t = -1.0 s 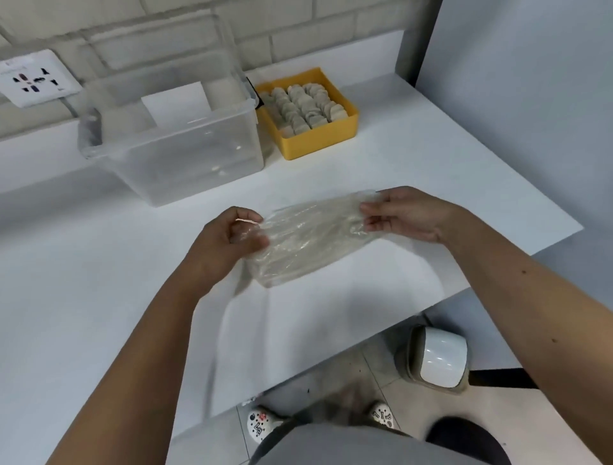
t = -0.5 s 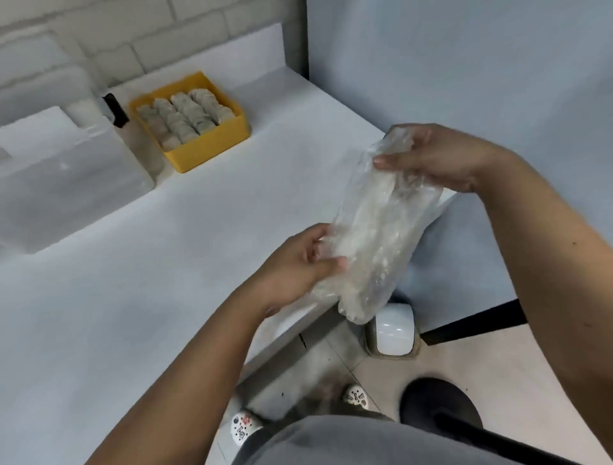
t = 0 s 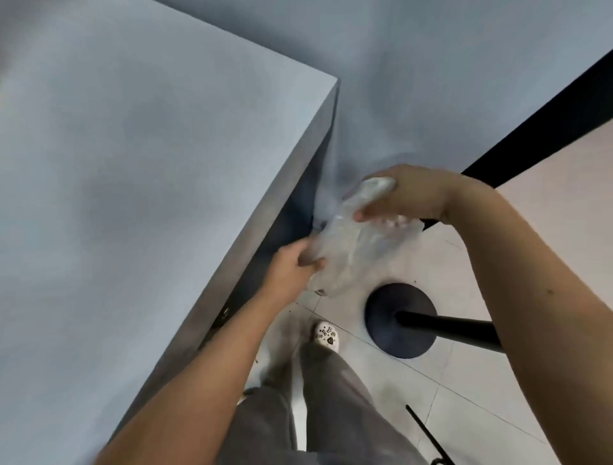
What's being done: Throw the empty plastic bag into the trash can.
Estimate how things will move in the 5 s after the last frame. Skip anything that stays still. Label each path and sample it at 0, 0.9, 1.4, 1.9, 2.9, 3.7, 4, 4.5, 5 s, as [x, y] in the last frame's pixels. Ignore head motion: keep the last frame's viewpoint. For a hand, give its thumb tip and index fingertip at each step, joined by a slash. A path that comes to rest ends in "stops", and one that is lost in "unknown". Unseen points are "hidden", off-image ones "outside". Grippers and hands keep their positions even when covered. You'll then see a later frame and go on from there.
clear plastic bag: [360, 240] [355, 269] [351, 275] [356, 276] [342, 279] [334, 278] [339, 275] hidden hidden
white trash can swing lid: [330, 263] [338, 251] [333, 252] [329, 247] [327, 248] [330, 249] [329, 249] [333, 257] [331, 257]
left hand: [326, 263]/[322, 249] [329, 257]/[320, 231] [329, 253]/[306, 234] [319, 255]/[311, 236] [315, 254]/[308, 239] [318, 254]/[311, 238] [316, 254]/[309, 238] [316, 257]/[316, 243] [314, 260]/[314, 245]
right hand: [355, 221]/[357, 210] [374, 265]/[356, 254] [368, 273]/[349, 264] [369, 264]/[369, 262] [353, 281]/[356, 269] [335, 282]/[335, 272] [336, 283]/[339, 276] [347, 260]/[356, 244] [345, 270]/[348, 245]

